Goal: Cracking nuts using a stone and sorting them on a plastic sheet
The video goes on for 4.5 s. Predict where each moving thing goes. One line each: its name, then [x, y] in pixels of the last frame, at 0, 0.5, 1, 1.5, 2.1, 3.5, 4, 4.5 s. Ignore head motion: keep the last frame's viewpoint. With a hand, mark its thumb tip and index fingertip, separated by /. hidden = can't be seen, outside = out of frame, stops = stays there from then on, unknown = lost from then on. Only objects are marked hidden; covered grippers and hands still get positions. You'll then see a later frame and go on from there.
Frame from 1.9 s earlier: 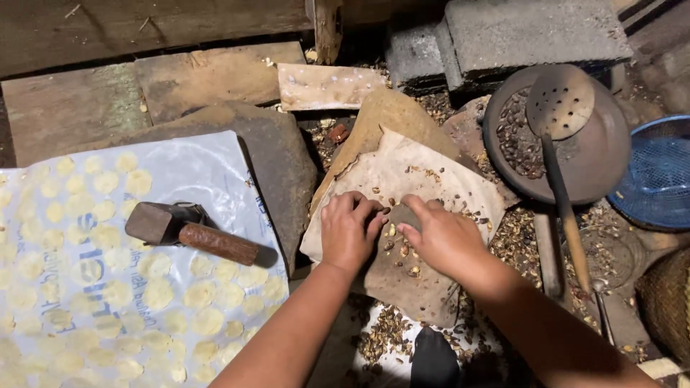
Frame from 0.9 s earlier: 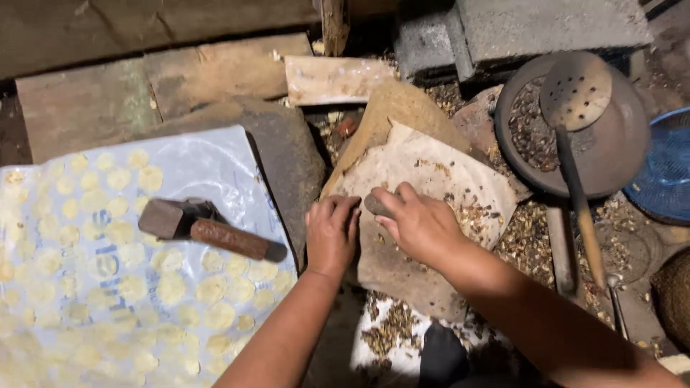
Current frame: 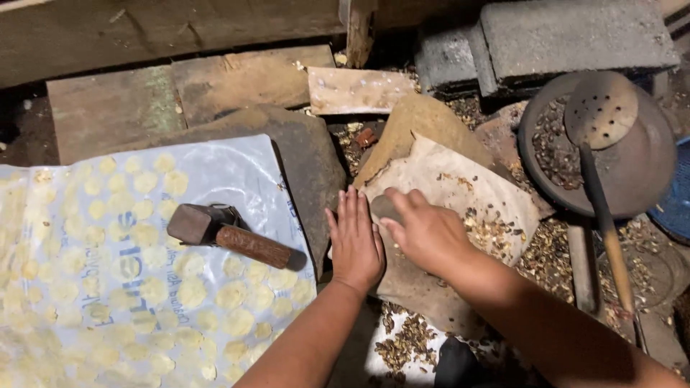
round grey stone: [386, 207] [388, 212] [463, 200] stops
hammer with wooden handle: [226, 235] [226, 235] [226, 235] [226, 235] [226, 235] [226, 235] [226, 235] [285, 223]
handful of pale shelled nuts: hidden hidden hidden hidden hidden [398, 256] [18, 172] hidden
left hand: [374, 225]/[362, 192] [377, 224]/[366, 193] [394, 233]/[392, 212] [390, 238]/[400, 233] [380, 226]/[372, 222] [396, 237]/[409, 236] outside/[48, 110] [230, 181]/[235, 170]
right hand: [389, 223]/[388, 192] [388, 221]/[386, 196] [454, 258]/[457, 255] [449, 247]/[451, 239] [416, 250]/[419, 245] [423, 251]/[421, 228] [274, 247]/[275, 218] [291, 249]/[306, 231]

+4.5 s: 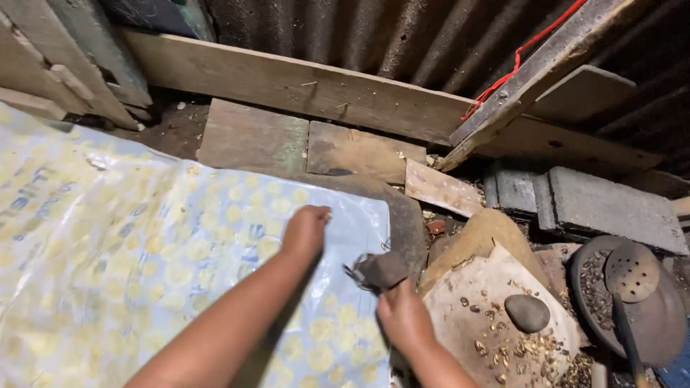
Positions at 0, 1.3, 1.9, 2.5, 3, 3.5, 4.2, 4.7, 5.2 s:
hammer with wooden handle: [386, 276] [410, 204] [374, 213] [401, 156] [361, 180] [385, 142] [347, 166] [390, 165] [359, 184]
left hand: [326, 219]/[331, 212] [353, 225]/[347, 217] [300, 228]/[295, 221] [346, 203]/[341, 197] [287, 230]/[287, 225] [330, 199]/[325, 196] [291, 226]/[292, 219] [325, 216]/[326, 189] [280, 240]/[279, 227]
right hand: [379, 300]/[393, 289] [386, 229]/[411, 224] [373, 242]/[389, 231] [383, 190]/[403, 183] [368, 209]/[379, 197] [376, 183]/[388, 165] [355, 194]/[362, 188] [379, 198]/[389, 193] [363, 216]/[374, 200]

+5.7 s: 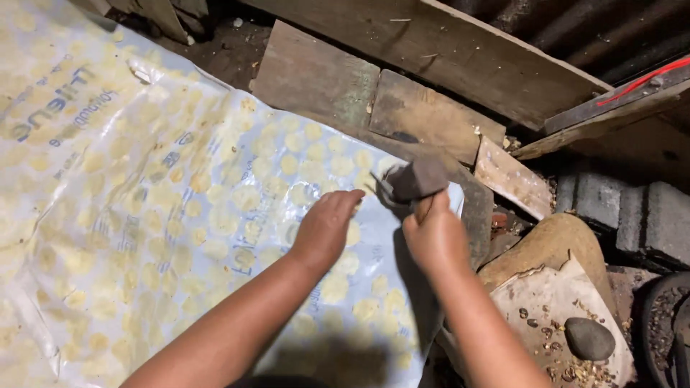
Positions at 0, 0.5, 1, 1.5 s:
hammer with wooden handle: [417, 186] [416, 194] [406, 201] [395, 201]
left hand: [356, 211]/[364, 193] [347, 202]/[353, 172] [307, 194]/[276, 162] [306, 195]/[274, 163]
right hand: [412, 219]/[427, 214] [397, 234]/[416, 236] [394, 234]/[402, 236] [390, 236]/[409, 223]

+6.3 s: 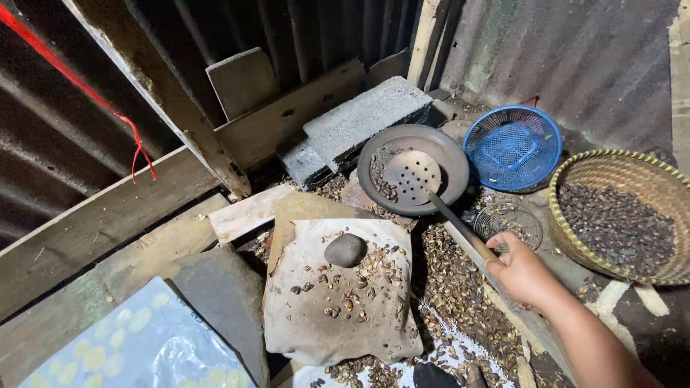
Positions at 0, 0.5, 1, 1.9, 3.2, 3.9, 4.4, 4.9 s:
round grey stone: [345, 250] [345, 250] [345, 250] [345, 250] [351, 262] [341, 270] [336, 268] [330, 268]
long slotted metal spatula: [443, 211] [444, 210] [445, 210] [412, 178] [406, 186] stops
right hand: [489, 263]/[488, 244] [492, 253]/[491, 239] [493, 254]/[491, 238] [419, 224]/[406, 210] [344, 269]/[344, 255] [337, 279]/[333, 262] [335, 281]/[331, 262] [327, 274]/[320, 261]

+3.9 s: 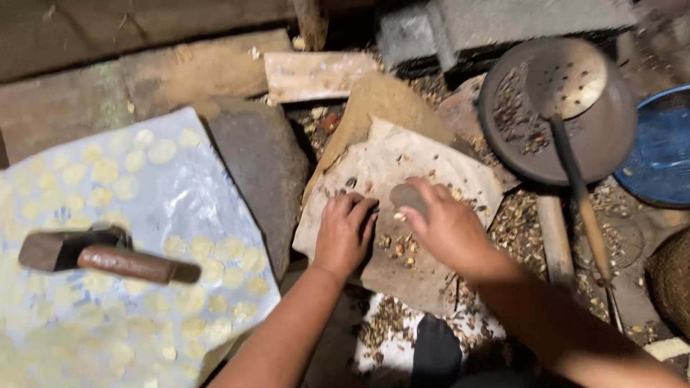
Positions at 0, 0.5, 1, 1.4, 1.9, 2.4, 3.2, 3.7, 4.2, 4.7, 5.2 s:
round grey stone: [409, 199] [406, 197] [400, 193] [414, 201] [406, 200] [397, 193] [392, 198] [404, 191] [384, 196] stops
left hand: [376, 215]/[377, 201] [378, 213]/[377, 203] [370, 219]/[373, 203] [364, 208]/[363, 200] [377, 219]/[370, 202] [363, 213]/[360, 205] [376, 246]/[389, 218] [362, 230]/[359, 203] [358, 212]/[360, 195] [368, 214]/[361, 196] [354, 214]/[359, 199]
right hand: [404, 213]/[407, 188] [403, 216]/[407, 188] [399, 204]/[394, 181] [413, 207]/[413, 182] [404, 216]/[402, 190] [394, 200]/[395, 175] [393, 203]/[390, 174] [403, 200]/[398, 172] [387, 200]/[385, 180] [387, 214]/[383, 186] [383, 202]/[384, 180]

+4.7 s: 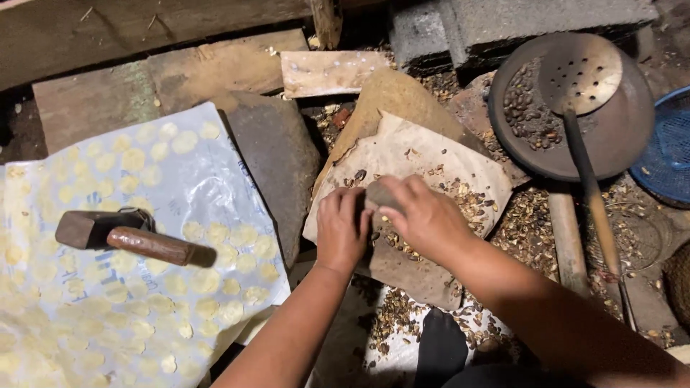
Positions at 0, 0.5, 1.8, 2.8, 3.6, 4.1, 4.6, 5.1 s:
round grey stone: [383, 195] [380, 192] [415, 187] [418, 187] [434, 189] [436, 197] stops
left hand: [369, 209]/[363, 192] [356, 209]/[361, 195] [370, 242]/[372, 229] [391, 206]/[387, 179] [299, 256]/[302, 238] [346, 306]/[348, 301] [340, 319]/[336, 306] [354, 284]/[341, 313]
right hand: [386, 206]/[383, 180] [383, 196]/[384, 176] [415, 197]/[419, 170] [416, 197]/[420, 170] [433, 214]/[427, 184] [463, 213]/[464, 217] [389, 244]/[387, 241] [394, 217]/[389, 220]

